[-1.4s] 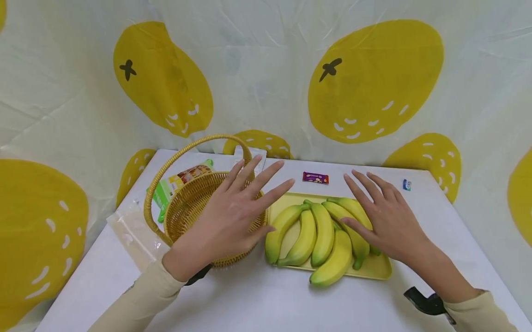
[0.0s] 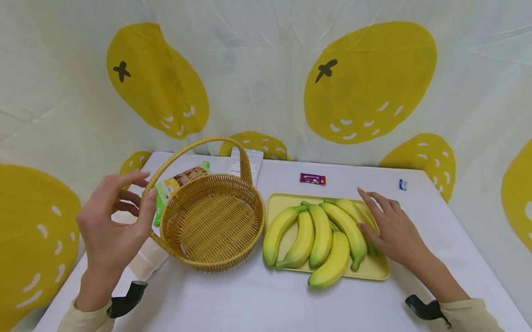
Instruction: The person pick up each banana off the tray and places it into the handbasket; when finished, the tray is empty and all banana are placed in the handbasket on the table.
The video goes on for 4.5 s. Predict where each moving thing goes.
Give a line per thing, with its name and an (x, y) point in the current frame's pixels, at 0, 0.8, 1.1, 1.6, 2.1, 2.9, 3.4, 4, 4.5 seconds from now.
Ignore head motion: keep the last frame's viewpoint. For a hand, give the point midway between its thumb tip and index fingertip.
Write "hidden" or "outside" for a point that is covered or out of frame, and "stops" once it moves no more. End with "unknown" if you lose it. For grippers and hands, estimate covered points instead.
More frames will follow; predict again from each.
yellow banana: (356, 211) (356, 211) (361, 210) (359, 211) (355, 205) (341, 198) (319, 190) (282, 189) (244, 194)
left hand: (152, 185) (148, 202) (148, 204) (148, 205) (149, 206) stops
right hand: (365, 209) (364, 212) (362, 212) (361, 212) (363, 208) (345, 201) (323, 191) (284, 190) (249, 194)

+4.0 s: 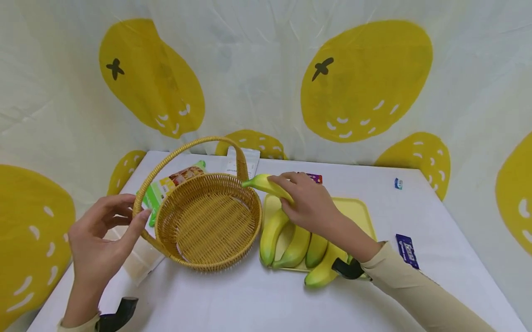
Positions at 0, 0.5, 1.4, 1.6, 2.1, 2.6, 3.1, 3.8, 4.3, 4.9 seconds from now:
yellow banana: (278, 188) (241, 193) (216, 192) (215, 192) (215, 194) (218, 196) (234, 201) stops
right hand: (281, 189) (245, 193) (226, 194) (225, 195) (226, 197) (227, 198) (239, 196) (276, 192) (303, 195) (333, 208)

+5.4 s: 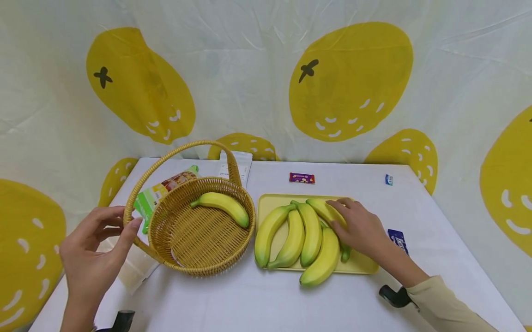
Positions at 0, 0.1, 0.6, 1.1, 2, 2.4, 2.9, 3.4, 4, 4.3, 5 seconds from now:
yellow banana: (331, 214) (331, 214) (333, 212) (333, 211) (329, 203) (323, 198) (311, 193) (298, 189) (272, 186) (254, 187) (224, 193)
right hand: (335, 214) (335, 214) (337, 212) (337, 211) (331, 203) (325, 199) (315, 194) (300, 188) (275, 186) (257, 187) (229, 193)

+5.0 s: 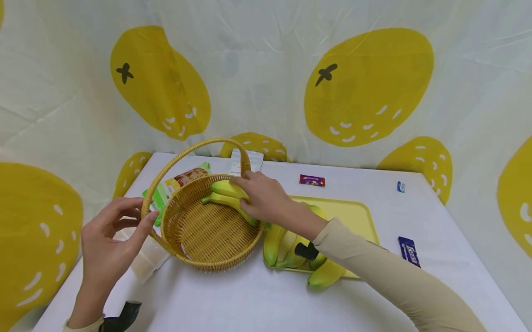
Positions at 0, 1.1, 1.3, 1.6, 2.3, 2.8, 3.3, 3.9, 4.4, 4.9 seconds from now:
yellow banana: (237, 191) (217, 204) (218, 206) (218, 206) (218, 209) (232, 214) stops
right hand: (240, 191) (224, 204) (224, 206) (223, 207) (222, 208) (231, 197) (255, 199) (293, 211) (322, 223) (331, 236)

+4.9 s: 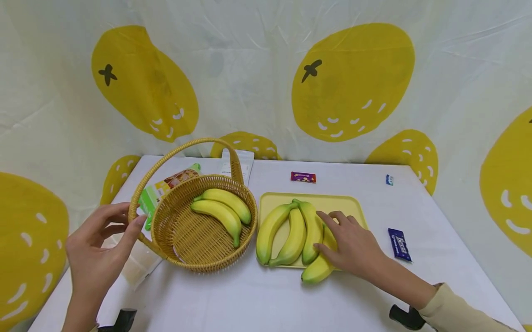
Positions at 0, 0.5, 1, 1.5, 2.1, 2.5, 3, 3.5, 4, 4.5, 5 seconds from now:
yellow banana: (327, 258) (332, 254) (341, 244) (343, 240) (344, 237) (342, 229) (333, 225) (312, 213) (298, 209) (271, 204) (232, 202)
right hand: (322, 230) (329, 230) (339, 222) (342, 219) (341, 216) (338, 210) (325, 202) (306, 193) (292, 191) (266, 196) (233, 199)

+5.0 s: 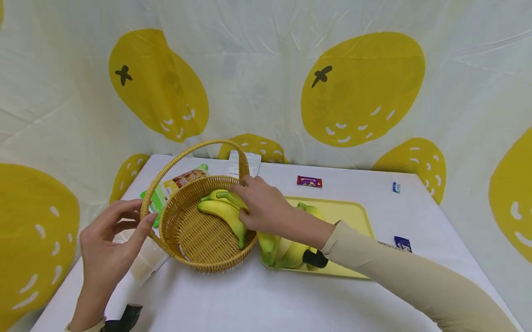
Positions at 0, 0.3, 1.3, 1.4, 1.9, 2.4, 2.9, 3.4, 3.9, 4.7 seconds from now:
yellow banana: (240, 202) (229, 203) (224, 232) (224, 232) (223, 238) (217, 232) (219, 226) stops
right hand: (240, 199) (230, 200) (210, 215) (209, 217) (207, 221) (207, 221) (208, 214) (242, 204) (279, 209) (318, 228)

